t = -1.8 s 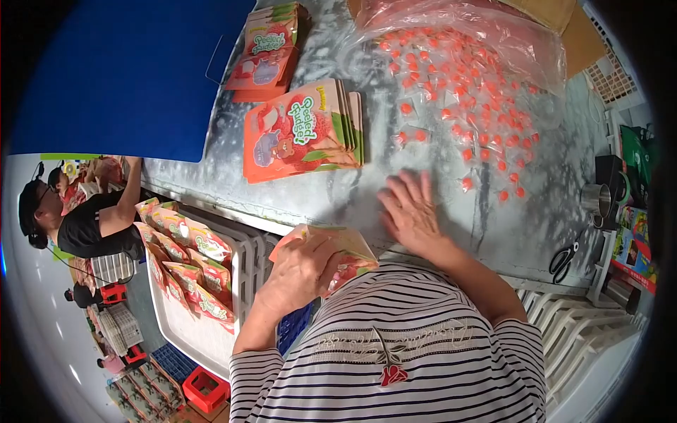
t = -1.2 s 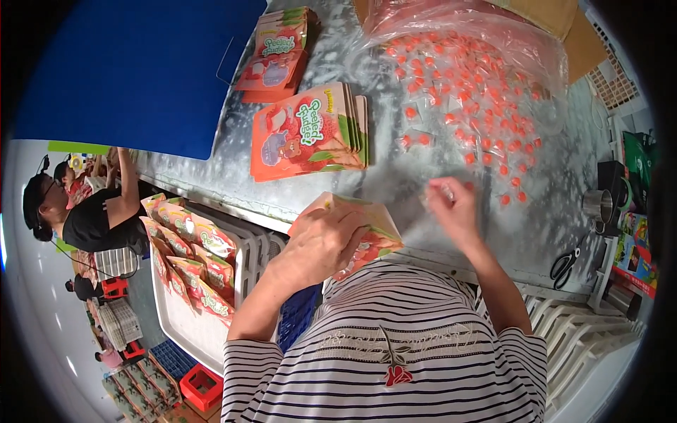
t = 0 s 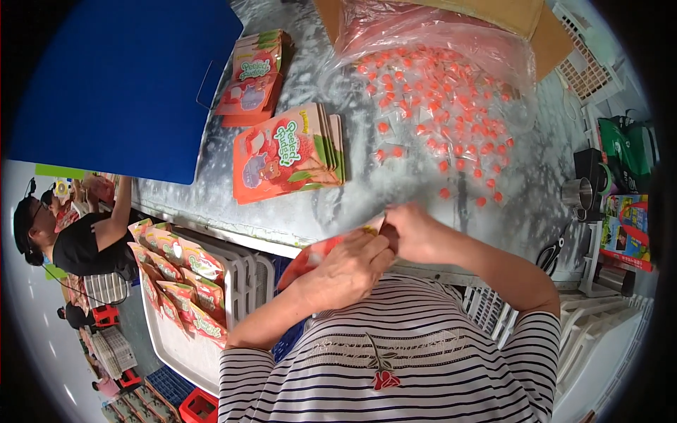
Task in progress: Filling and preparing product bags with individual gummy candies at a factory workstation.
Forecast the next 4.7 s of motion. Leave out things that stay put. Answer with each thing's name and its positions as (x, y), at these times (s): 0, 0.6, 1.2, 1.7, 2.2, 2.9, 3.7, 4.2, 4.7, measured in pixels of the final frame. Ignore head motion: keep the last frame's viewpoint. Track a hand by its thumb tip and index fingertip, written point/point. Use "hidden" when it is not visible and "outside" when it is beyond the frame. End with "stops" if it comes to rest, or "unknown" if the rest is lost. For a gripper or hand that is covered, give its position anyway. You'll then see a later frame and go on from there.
red Peeled Fudge pouch: (330, 252) (334, 243) (335, 238) (334, 238) (337, 237) (330, 227) (337, 241) (348, 236) (343, 237)
handful of wrapped red gummies: hidden hidden (404, 191) (407, 194) (415, 210) (361, 215) hidden hidden hidden
handful of wrapped red gummies: hidden hidden hidden hidden (487, 192) (487, 192) (487, 192) (464, 181) (415, 211)
left hand: (378, 265)/(388, 253) (333, 254)/(337, 249) (344, 253)/(344, 244) (345, 255)/(344, 245) (339, 249)/(342, 241) (354, 246)/(354, 238) (351, 265)/(353, 259) (345, 252)/(342, 248) (339, 254)/(337, 248)
right hand: (377, 236)/(373, 234) (371, 166)/(375, 138) (401, 182)/(412, 158) (409, 193)/(418, 157) (412, 214)/(410, 205) (360, 228)/(356, 191) (378, 273)/(368, 239) (430, 193)/(451, 168) (433, 173)/(426, 155)

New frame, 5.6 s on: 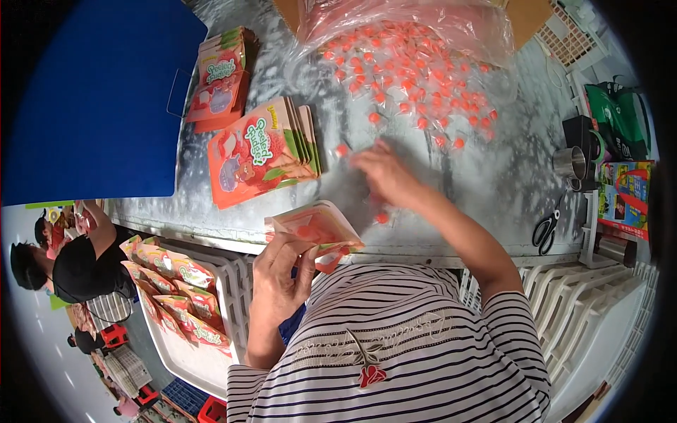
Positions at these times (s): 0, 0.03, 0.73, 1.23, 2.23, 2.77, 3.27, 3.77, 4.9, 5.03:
red Peeled Fudge pouch: (315, 233) (315, 232) (319, 226) (303, 224) (312, 230) (323, 222) (335, 215) (340, 241) (347, 228) (351, 221)
handful of wrapped red gummies: (380, 206) (380, 206) (384, 196) (239, 237) hidden hidden hidden hidden hidden hidden
wrapped red gummy: (342, 150) (336, 141) (310, 117) (310, 117) hidden hidden hidden hidden hidden hidden
left hand: (312, 250)/(310, 245) (311, 250)/(309, 246) (321, 243)/(319, 238) (348, 249)/(347, 240) (315, 251)/(311, 247) (336, 252)/(331, 241) (310, 253)/(240, 214) (320, 245)/(331, 218) (303, 200)/(336, 197) (294, 203)/(328, 195)
right hand: (377, 175)/(357, 165) (379, 166)/(363, 154) (389, 200)/(385, 186) (342, 208)/(331, 185) (333, 139)/(317, 121) (368, 226)/(353, 197) (383, 213)/(374, 203) (366, 280)/(349, 230) (365, 191)/(369, 148) (389, 180)/(383, 139)

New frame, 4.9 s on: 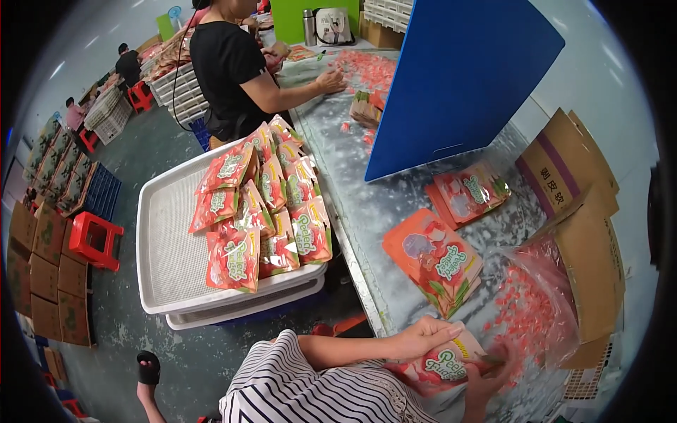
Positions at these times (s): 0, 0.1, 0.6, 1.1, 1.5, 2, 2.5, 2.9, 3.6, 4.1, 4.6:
red Peeled Fudge pouch: (442, 363) (443, 361) (451, 351) (449, 356) (447, 353) (450, 349) (456, 318) (341, 277) (267, 280) (275, 288) (275, 288)
red Peeled Fudge pouch: (432, 254) (432, 254) (432, 254) (432, 254) (432, 254) (432, 254) (432, 254) (432, 254) (432, 254) (439, 257) (455, 279)
left hand: (452, 330)/(457, 345) (453, 327)/(460, 341) (447, 328)/(450, 324) (447, 332)/(452, 329) (445, 337)/(448, 333) (446, 329)/(449, 333) (440, 342)/(438, 279) (338, 286)/(331, 253) (283, 249)/(283, 221) (411, 282)/(417, 258) (416, 283)/(421, 257)
right hand: (470, 359)/(499, 348) (475, 364)/(494, 347) (485, 346)/(483, 343) (478, 346)/(474, 348) (458, 351)/(462, 338) (474, 347)/(465, 351) (478, 332)/(473, 333) (361, 333)/(356, 312) (443, 322)/(439, 320) (447, 281)/(448, 290) (469, 307)/(461, 312)

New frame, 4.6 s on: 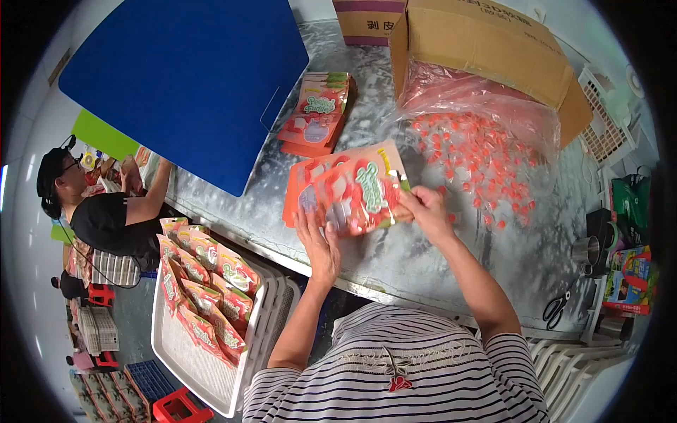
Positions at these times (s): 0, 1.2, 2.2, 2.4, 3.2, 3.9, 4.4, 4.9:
red Peeled Fudge pouch: (360, 190) (396, 295) (415, 280) (429, 281) (410, 283) (401, 281) (420, 261) (420, 265)
handful of wrapped red gummies: hidden (488, 216) (488, 216) (488, 216) (464, 234) (455, 238) (472, 239) (437, 241)
left hand: (336, 226)/(317, 205) (395, 306)/(409, 290) (399, 330)/(419, 312) (410, 309)/(418, 300) (410, 298)/(404, 293) (402, 298)/(402, 292) (416, 273)/(416, 264) (429, 284)/(427, 273)
right hand: (401, 195)/(402, 205) (412, 302)/(408, 302) (424, 279)/(423, 278) (432, 253)/(439, 240) (461, 241)/(464, 224) (442, 252)/(454, 224) (467, 235)/(465, 229) (434, 237)/(432, 225)

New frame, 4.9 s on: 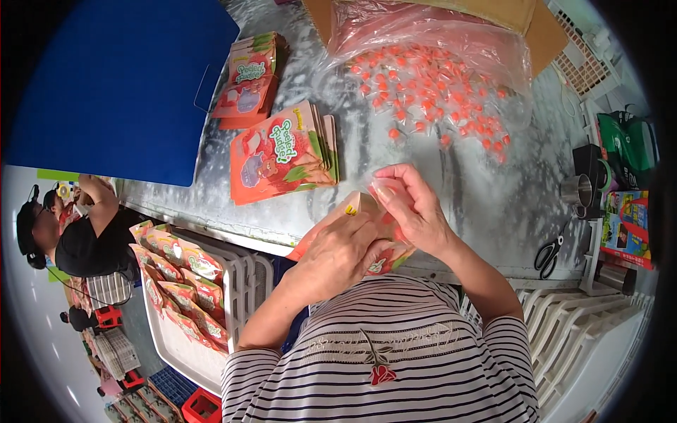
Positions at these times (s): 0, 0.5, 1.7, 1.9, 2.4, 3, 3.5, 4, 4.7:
red Peeled Fudge pouch: (354, 233) (357, 232) (363, 232) (355, 228) (329, 236) (336, 244) (335, 247) (335, 249) (359, 227)
handful of wrapped red gummies: hidden hidden hidden (497, 146) (497, 146) (486, 147) (454, 200) (431, 215) (421, 199)
left hand: (384, 247)/(379, 235) (390, 249)/(392, 238) (383, 253)/(377, 245) (382, 264)/(381, 254) (328, 241)/(321, 245) (343, 248)/(342, 243) (340, 251)/(336, 244) (343, 251)/(338, 244) (377, 242)/(370, 231)
right hand: (382, 191)/(378, 177) (380, 195)/(383, 187) (414, 223)/(407, 190) (385, 288)/(379, 242) (436, 165)/(443, 142) (471, 150)/(480, 139) (469, 193)/(474, 179) (415, 226)/(426, 181) (425, 169)/(412, 159)

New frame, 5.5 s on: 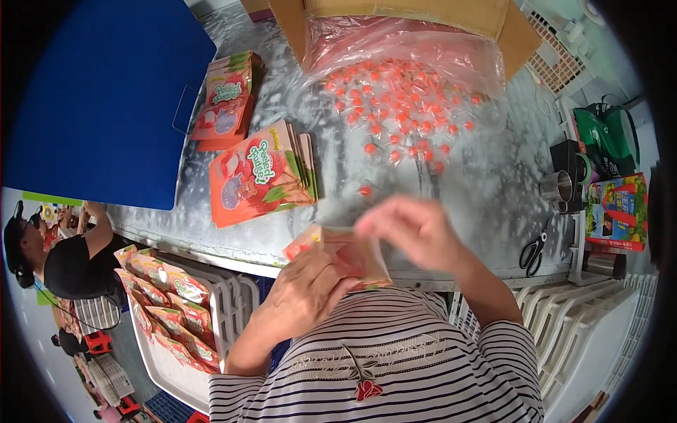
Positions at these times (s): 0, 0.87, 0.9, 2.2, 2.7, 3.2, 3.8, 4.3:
red Peeled Fudge pouch: (338, 257) (314, 263) (316, 264) (319, 264) (318, 262) (318, 261) (316, 256) (308, 249)
handful of wrapped red gummies: hidden (370, 157) (371, 157) (346, 179) (381, 199) (373, 201) (329, 235) hidden
left hand: (351, 284)/(343, 275) (326, 283)/(313, 278) (328, 282)/(314, 278) (332, 285)/(317, 279) (332, 280)/(318, 275) (331, 278)/(319, 272) (340, 271)/(330, 264) (338, 269)/(329, 262)
right hand: (380, 219)/(371, 216) (390, 155)/(382, 139) (388, 150)/(380, 133) (341, 207)/(335, 174) (376, 209)/(375, 185) (364, 208)/(365, 192) (325, 220)/(316, 212) (348, 273)/(327, 244)

